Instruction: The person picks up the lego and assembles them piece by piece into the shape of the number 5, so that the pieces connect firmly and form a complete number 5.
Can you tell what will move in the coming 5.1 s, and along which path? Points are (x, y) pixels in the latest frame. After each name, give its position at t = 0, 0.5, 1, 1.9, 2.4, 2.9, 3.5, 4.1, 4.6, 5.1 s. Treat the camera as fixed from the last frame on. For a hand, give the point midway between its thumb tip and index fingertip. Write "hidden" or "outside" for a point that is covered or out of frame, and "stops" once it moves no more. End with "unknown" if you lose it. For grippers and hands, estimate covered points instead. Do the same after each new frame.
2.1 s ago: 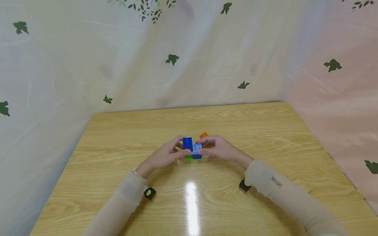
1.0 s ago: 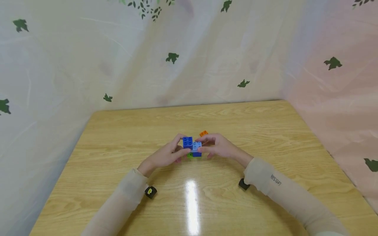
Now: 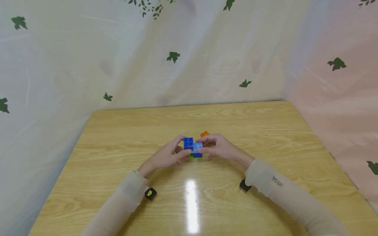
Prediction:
right hand: (198, 146) (198, 147) (198, 147) (199, 146) (198, 147) (198, 147) (198, 146) (212, 136) (208, 139) (207, 140)

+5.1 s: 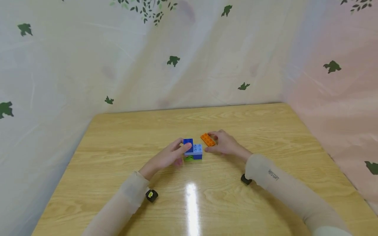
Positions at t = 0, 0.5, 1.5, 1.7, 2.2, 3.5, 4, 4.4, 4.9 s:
orange lego plate: (208, 140) (207, 141) (206, 140) (204, 135) (197, 133) (193, 141) stops
right hand: (207, 142) (207, 143) (207, 141) (206, 137) (201, 136) (196, 141) stops

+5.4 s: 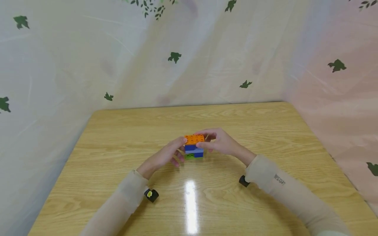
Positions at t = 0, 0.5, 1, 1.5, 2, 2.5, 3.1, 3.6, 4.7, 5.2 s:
blue and green lego stack: (194, 151) (194, 151) (195, 151) (195, 151) (195, 151) (196, 152) (196, 152) (196, 152) (192, 142) (192, 140)
orange lego plate: (194, 139) (194, 139) (195, 139) (195, 140) (196, 139) (196, 139) (196, 140) (195, 138) (190, 125) (190, 125)
left hand: (189, 141) (188, 141) (190, 137) (191, 138) (191, 138) (191, 140) (189, 141) (189, 141) (185, 127) (186, 127)
right hand: (197, 140) (197, 140) (200, 139) (200, 140) (200, 140) (201, 139) (202, 140) (202, 139) (198, 125) (197, 125)

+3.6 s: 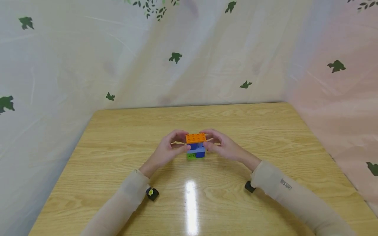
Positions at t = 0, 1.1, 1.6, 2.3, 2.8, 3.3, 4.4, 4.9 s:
blue and green lego stack: (196, 151) (193, 141) (193, 140) stops
orange lego plate: (196, 138) (191, 125) stops
left hand: (190, 140) (186, 127) stops
right hand: (203, 138) (198, 125) stops

